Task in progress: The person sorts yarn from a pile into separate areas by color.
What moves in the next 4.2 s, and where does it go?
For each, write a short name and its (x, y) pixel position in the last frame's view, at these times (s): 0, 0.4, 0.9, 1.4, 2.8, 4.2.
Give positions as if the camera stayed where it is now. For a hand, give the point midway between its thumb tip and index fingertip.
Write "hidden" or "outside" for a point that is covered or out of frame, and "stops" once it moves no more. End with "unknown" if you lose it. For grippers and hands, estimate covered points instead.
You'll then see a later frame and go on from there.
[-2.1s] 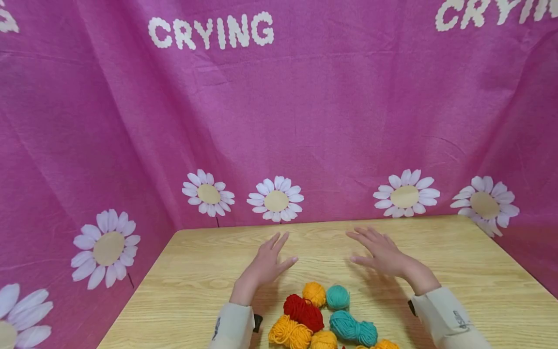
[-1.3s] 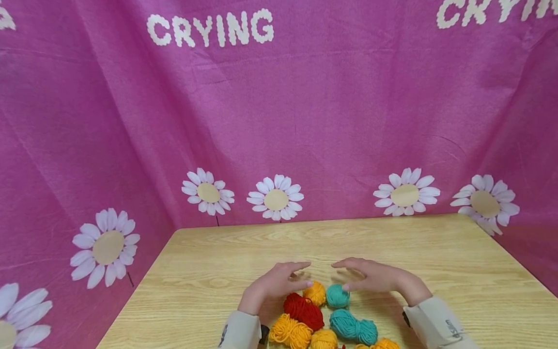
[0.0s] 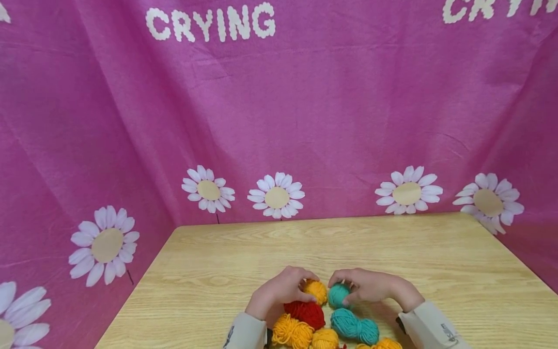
small teal yarn ball: (339, 296) (344, 291) (356, 280) (369, 270) (391, 253) (395, 254)
right hand: (335, 291) (339, 285) (351, 274) (363, 263) (384, 248) (388, 249)

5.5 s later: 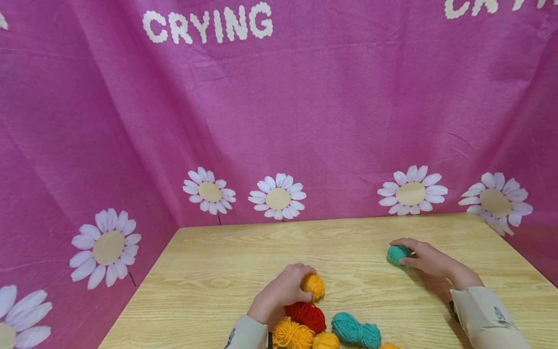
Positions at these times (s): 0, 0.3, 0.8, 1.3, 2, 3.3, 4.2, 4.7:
small yellow yarn ball: (313, 288) (310, 283) (306, 276) (303, 269) (300, 261) (300, 254) stops
left hand: (317, 281) (315, 277) (312, 271) (308, 263) (304, 254) (304, 247) stops

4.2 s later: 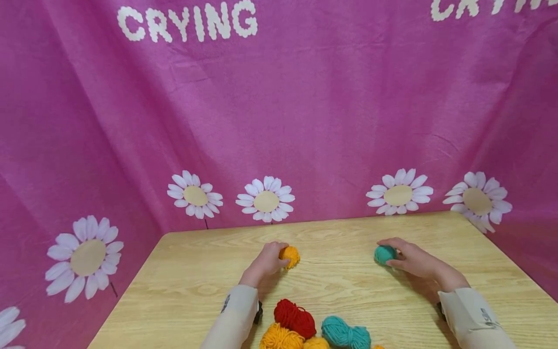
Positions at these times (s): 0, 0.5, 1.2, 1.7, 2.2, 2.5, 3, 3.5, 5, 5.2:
teal yarn skein: (346, 334) (346, 334) (346, 334) (346, 334) (346, 334) (346, 334) (346, 334) (345, 335) (346, 325) (348, 321)
right hand: (379, 251) (376, 250) (362, 262) (348, 276) (339, 293) (336, 303) (334, 318) (334, 330) (333, 317) (335, 313)

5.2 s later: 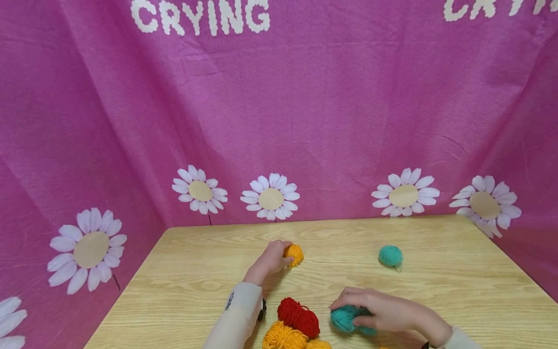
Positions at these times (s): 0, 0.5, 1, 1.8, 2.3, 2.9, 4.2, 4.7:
teal yarn skein: (352, 321) (358, 312) (364, 303) (375, 291) (382, 284) (391, 277) (400, 276) (399, 277)
right hand: (341, 312) (347, 303) (353, 293) (363, 280) (370, 275) (379, 267) (387, 266) (386, 269)

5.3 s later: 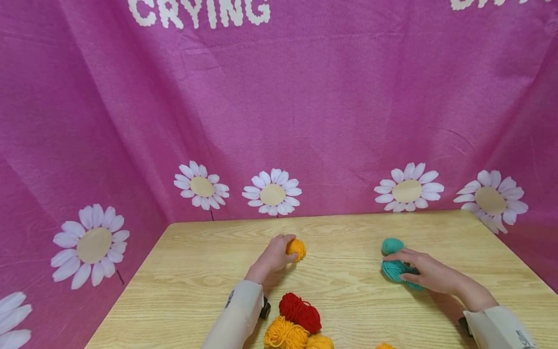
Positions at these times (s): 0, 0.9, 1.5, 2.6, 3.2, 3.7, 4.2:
left hand: (300, 243) (296, 242) (302, 254) (309, 291) (306, 305) stops

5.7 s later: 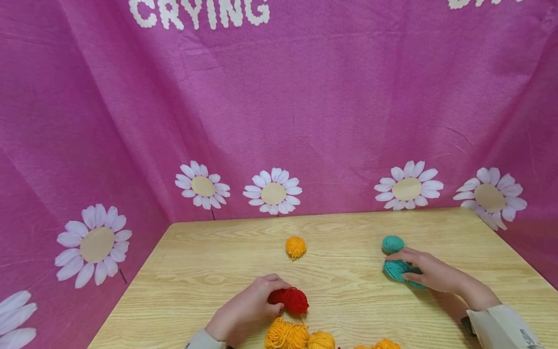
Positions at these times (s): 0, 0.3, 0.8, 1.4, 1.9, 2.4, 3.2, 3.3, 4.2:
red yarn skein: (289, 300) (283, 296) (274, 290) (260, 283) (246, 277) (233, 272) (217, 268) (216, 268) (206, 265)
left hand: (294, 295) (287, 291) (278, 283) (264, 278) (250, 272) (238, 268) (222, 265) (221, 265) (211, 262)

